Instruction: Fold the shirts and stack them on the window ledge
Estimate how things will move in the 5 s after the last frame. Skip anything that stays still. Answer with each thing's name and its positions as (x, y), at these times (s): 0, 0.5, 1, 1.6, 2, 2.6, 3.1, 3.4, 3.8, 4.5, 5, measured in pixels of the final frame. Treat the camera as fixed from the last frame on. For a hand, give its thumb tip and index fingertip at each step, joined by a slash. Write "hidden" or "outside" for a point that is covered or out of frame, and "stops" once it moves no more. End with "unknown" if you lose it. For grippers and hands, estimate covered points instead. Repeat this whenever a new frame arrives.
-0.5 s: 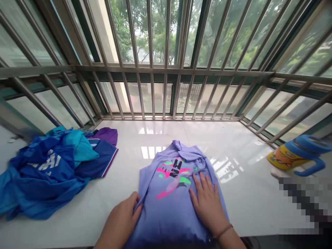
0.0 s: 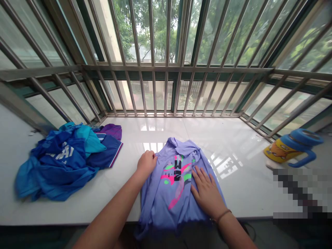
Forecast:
lavender printed T-shirt: (174, 188) (173, 191) (175, 200) (178, 212) (174, 245) (181, 235) (172, 188) stops
left hand: (155, 155)/(155, 157) (158, 145)/(157, 148) (145, 155)/(144, 155) (132, 228)/(144, 218) (120, 240)/(127, 237) (112, 209)/(104, 222) (149, 159)/(150, 153) (153, 175)/(152, 164) (154, 177)/(151, 165) (153, 176)/(149, 165) (146, 175)/(147, 165)
right hand: (192, 184)/(190, 171) (184, 156)/(184, 148) unknown

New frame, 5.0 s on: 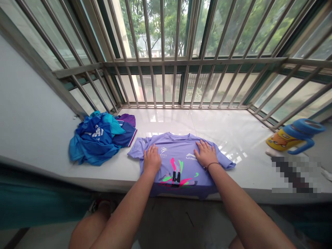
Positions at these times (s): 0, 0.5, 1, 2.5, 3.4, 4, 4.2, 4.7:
left hand: (156, 154)/(157, 147) (158, 154)/(154, 147) (146, 146)/(145, 142) (177, 145)/(177, 137) (177, 144)/(176, 137) (177, 143)/(176, 136) (177, 144)/(176, 137) (154, 137)/(156, 134)
right hand: (195, 149)/(196, 142) (195, 149)/(196, 142) (195, 149)/(196, 142) (229, 150)/(231, 153) (190, 144)/(193, 136) (189, 143)/(192, 135) (189, 142)/(192, 135) (198, 139)/(198, 136)

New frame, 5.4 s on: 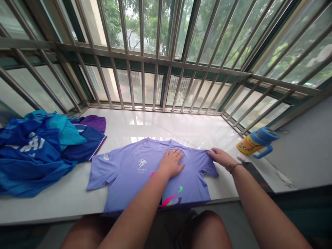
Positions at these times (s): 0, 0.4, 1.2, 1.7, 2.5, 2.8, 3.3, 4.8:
lavender printed T-shirt: (155, 175) (155, 175) (148, 175) (147, 176) (148, 175) (150, 175) (150, 175) (158, 181)
left hand: (185, 164)/(184, 154) (184, 164)/(184, 153) (172, 153)/(175, 147) (177, 157)/(179, 154) (175, 157)/(179, 154) (176, 157)/(179, 154) (172, 153)/(174, 151) (130, 198)/(136, 191)
right hand: (205, 152)/(207, 156) (210, 166)/(211, 165) (191, 184)/(189, 184) (201, 182)/(200, 176) (212, 174)/(209, 174) (206, 175)/(203, 174) (174, 165)/(172, 154) (169, 165)/(170, 154)

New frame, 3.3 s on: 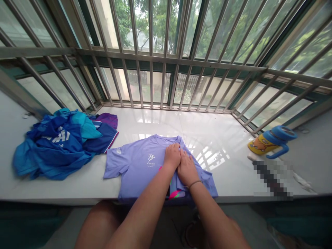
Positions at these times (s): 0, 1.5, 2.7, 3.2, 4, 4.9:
lavender printed T-shirt: (158, 169) (165, 175) (166, 173) (166, 172) (168, 168) (169, 178)
left hand: (179, 150)/(181, 148) (140, 188)/(146, 183) (123, 173)/(127, 172) (133, 159)/(136, 158) (156, 128)/(153, 128) (147, 152)/(148, 152)
right hand: (181, 161)/(179, 150) (176, 161)/(177, 151) (176, 161)/(177, 151) (175, 161)/(177, 151) (181, 130)/(182, 129) (199, 156)/(194, 156)

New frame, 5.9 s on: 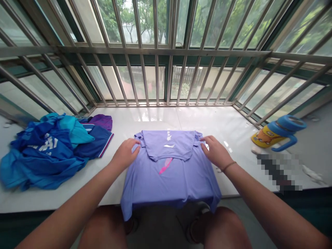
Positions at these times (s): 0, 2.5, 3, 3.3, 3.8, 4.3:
lavender printed T-shirt: (169, 170) (169, 176) (169, 176) (170, 185) (171, 194) (171, 165)
left hand: (139, 147)/(141, 144) (110, 214)/(111, 206) (103, 214)/(106, 201) (110, 229)/(116, 218) (103, 235)/(108, 225) (125, 169)/(126, 159)
right hand: (202, 144)/(200, 141) (212, 205)/(214, 209) (235, 196)/(235, 196) (219, 226)/(223, 228) (233, 227)/(238, 223) (223, 178)/(221, 165)

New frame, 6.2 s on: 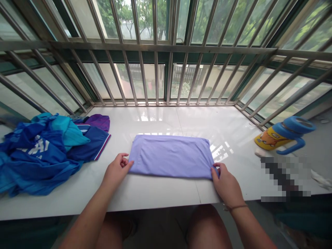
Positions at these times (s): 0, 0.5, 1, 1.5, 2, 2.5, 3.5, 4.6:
lavender printed T-shirt: (171, 157) (172, 159) (172, 159) (171, 160) (169, 161) (170, 161) (171, 162) (172, 167)
left hand: (133, 161)/(128, 157) (128, 166)/(129, 165) (127, 164)/(127, 164) (126, 166)/(125, 172) (125, 168)/(123, 174) (125, 168)/(125, 171) (143, 149)/(139, 146) (183, 206)/(189, 189)
right hand: (213, 169)/(213, 167) (217, 171)/(217, 168) (218, 172)/(217, 169) (218, 172)/(216, 169) (218, 172)/(216, 169) (218, 172)/(217, 168) (199, 148)/(201, 146) (217, 175)/(211, 164)

